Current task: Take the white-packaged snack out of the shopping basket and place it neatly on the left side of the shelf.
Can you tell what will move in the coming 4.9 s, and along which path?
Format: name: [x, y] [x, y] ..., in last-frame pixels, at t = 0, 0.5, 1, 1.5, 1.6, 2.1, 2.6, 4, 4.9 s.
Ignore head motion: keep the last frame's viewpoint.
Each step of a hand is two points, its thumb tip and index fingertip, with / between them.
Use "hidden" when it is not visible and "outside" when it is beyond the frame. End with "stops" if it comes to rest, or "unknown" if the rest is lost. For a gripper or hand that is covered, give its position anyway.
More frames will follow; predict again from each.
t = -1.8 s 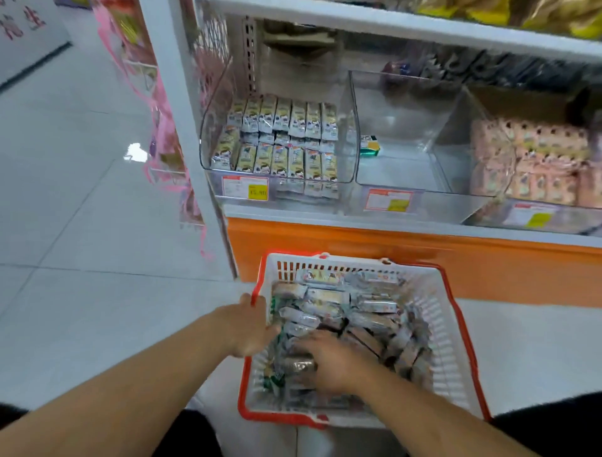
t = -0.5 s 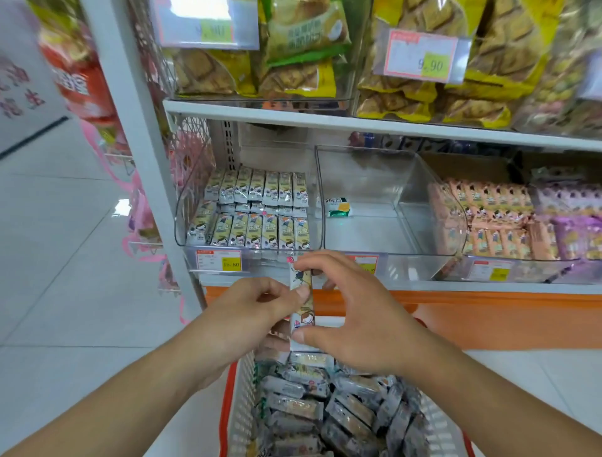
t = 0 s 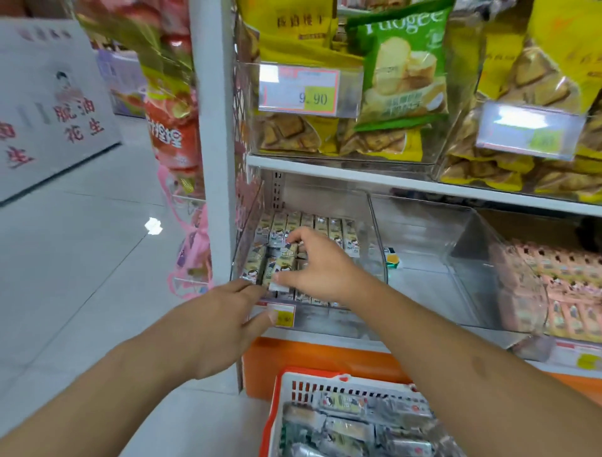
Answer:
white snack packet: [284, 267] [270, 265] stops
white snack packet: hidden hidden hidden hidden hidden outside [383, 396] [287, 267] [288, 271]
left hand: [277, 307]/[269, 281] [275, 308]/[271, 276] [330, 450]/[302, 451] outside outside outside [394, 401]/[379, 416] [291, 315]/[280, 280] outside/[277, 438]
right hand: [271, 276]/[284, 240] [258, 283]/[269, 247] [340, 437]/[345, 451] outside outside outside/[387, 447] [390, 447]/[379, 355] [282, 288]/[292, 253] outside

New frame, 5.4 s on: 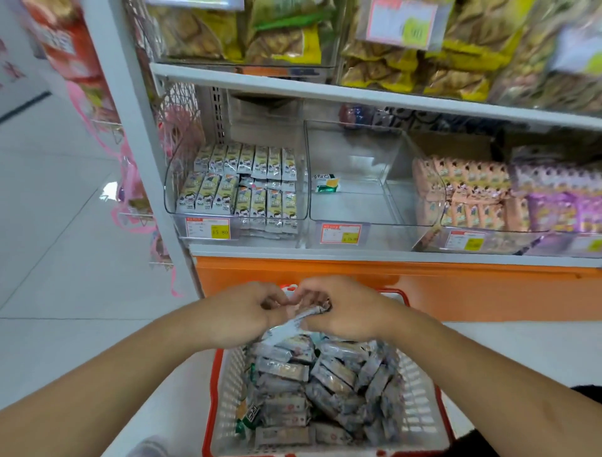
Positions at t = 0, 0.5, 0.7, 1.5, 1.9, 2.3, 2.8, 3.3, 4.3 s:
white snack packet: [295, 322] [293, 257] [291, 254] [245, 196] stops
white snack packet: hidden hidden hidden hidden hidden hidden [329, 371] [315, 310] [293, 267]
left hand: [298, 311]/[291, 309] [302, 253]/[298, 270] [298, 248]/[289, 268] [213, 224]/[205, 205] [216, 221]/[208, 201] [257, 295]/[247, 288] [254, 356]/[223, 325] [282, 322]/[275, 349] [291, 258]/[298, 266]
right hand: [296, 325]/[290, 307] [298, 265]/[297, 223] [281, 279]/[287, 220] [231, 207]/[238, 174] [232, 200]/[238, 172] [290, 285]/[286, 283] [348, 417]/[340, 394] [318, 311]/[310, 289] [284, 294]/[284, 226]

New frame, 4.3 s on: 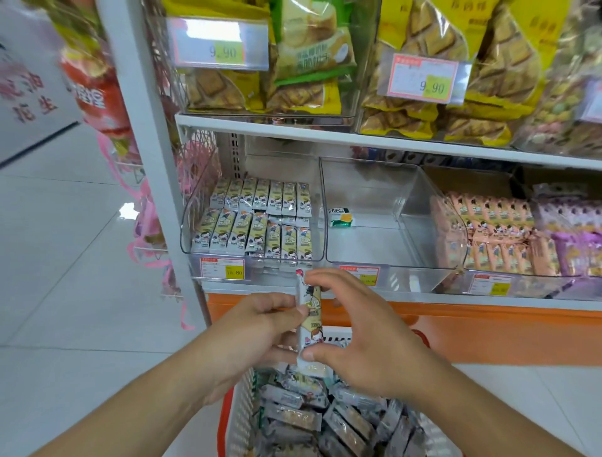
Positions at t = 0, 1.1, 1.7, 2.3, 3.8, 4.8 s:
white snack packet: [309, 318] [272, 233] stops
white snack packet: hidden hidden hidden [356, 378] [316, 310] [288, 236]
left hand: [308, 308]/[315, 316] [242, 273]/[226, 243] [257, 283]/[254, 257] [268, 413]/[236, 372] [332, 361]/[328, 268] [302, 248]/[298, 212]
right hand: [301, 351]/[301, 275] [277, 244]/[269, 208] [288, 259]/[274, 252] [368, 412]/[369, 363] [321, 301]/[320, 293] [359, 265]/[358, 251]

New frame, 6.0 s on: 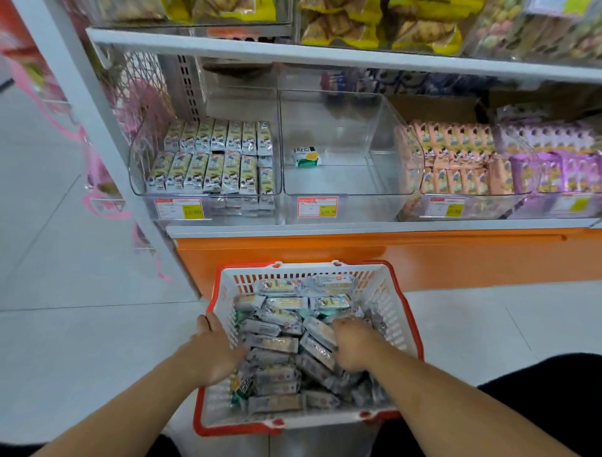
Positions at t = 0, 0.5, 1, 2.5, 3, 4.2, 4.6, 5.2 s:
white snack packet: [321, 332] [316, 328] [294, 281] [268, 173] [265, 175] stops
left hand: [249, 337]/[203, 309] [247, 331]/[203, 306] [273, 296]/[278, 250] [271, 184]/[271, 145] [263, 184]/[262, 150] [252, 339]/[206, 308] [250, 336]/[204, 308] [306, 300]/[303, 288]
right hand: [340, 352]/[341, 329] [334, 368]/[314, 344] [301, 287]/[286, 277] [321, 193]/[324, 180] [315, 199]/[317, 197] [384, 381]/[350, 359] [364, 352]/[361, 354] [307, 247]/[307, 260]

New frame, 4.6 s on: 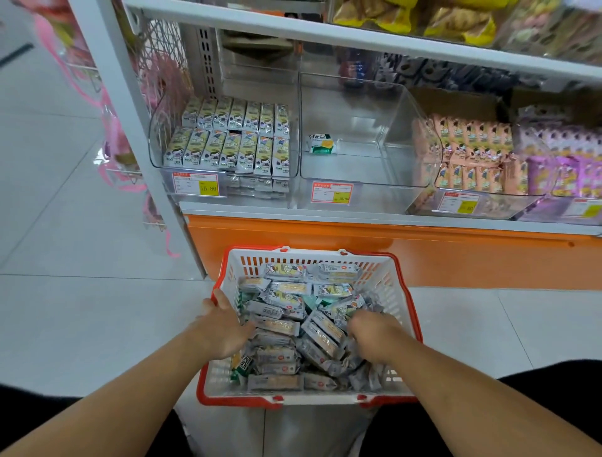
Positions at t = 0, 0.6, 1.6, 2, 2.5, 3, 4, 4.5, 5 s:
white snack packet: hidden [312, 248] [274, 237] [262, 155] [197, 102] [189, 97] stops
white snack packet: hidden hidden hidden hidden hidden hidden hidden [269, 317] [275, 237]
left hand: [255, 315]/[212, 285] [319, 279]/[315, 269] [281, 192]/[271, 227] [207, 138]/[212, 154] [183, 131]/[177, 172] [189, 140]/[193, 170] [219, 322]/[208, 297] [274, 297]/[255, 308] [288, 237]/[278, 244]
right hand: [365, 339]/[361, 341] [322, 229]/[320, 243] [261, 252]/[262, 180] [239, 165]/[252, 113] [185, 108]/[188, 88] [181, 102]/[191, 75] [287, 362]/[284, 341] [284, 311]/[261, 299] [265, 263]/[266, 201]

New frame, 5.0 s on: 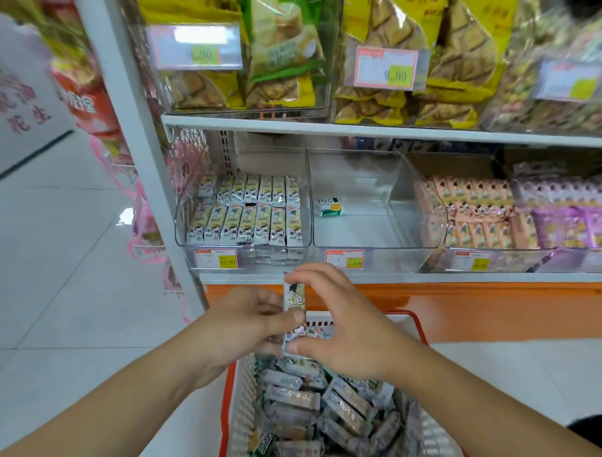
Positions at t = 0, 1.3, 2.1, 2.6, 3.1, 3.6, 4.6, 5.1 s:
white snack packet: [294, 314] [223, 182] stops
white snack packet: hidden hidden hidden hidden [333, 362] [313, 301] [285, 291] [242, 185]
left hand: [307, 315]/[297, 320] [212, 230]/[218, 241] [267, 358]/[259, 356] [264, 397]/[243, 387] [280, 364]/[277, 363] [300, 293]/[298, 284] [281, 264]/[284, 272] [222, 239]/[217, 250]
right hand: [286, 343]/[285, 279] [211, 188]/[220, 163] [319, 373]/[320, 378] outside/[366, 430] [341, 351]/[330, 343] [328, 326]/[311, 298] [281, 319]/[281, 244] [236, 194]/[247, 164]

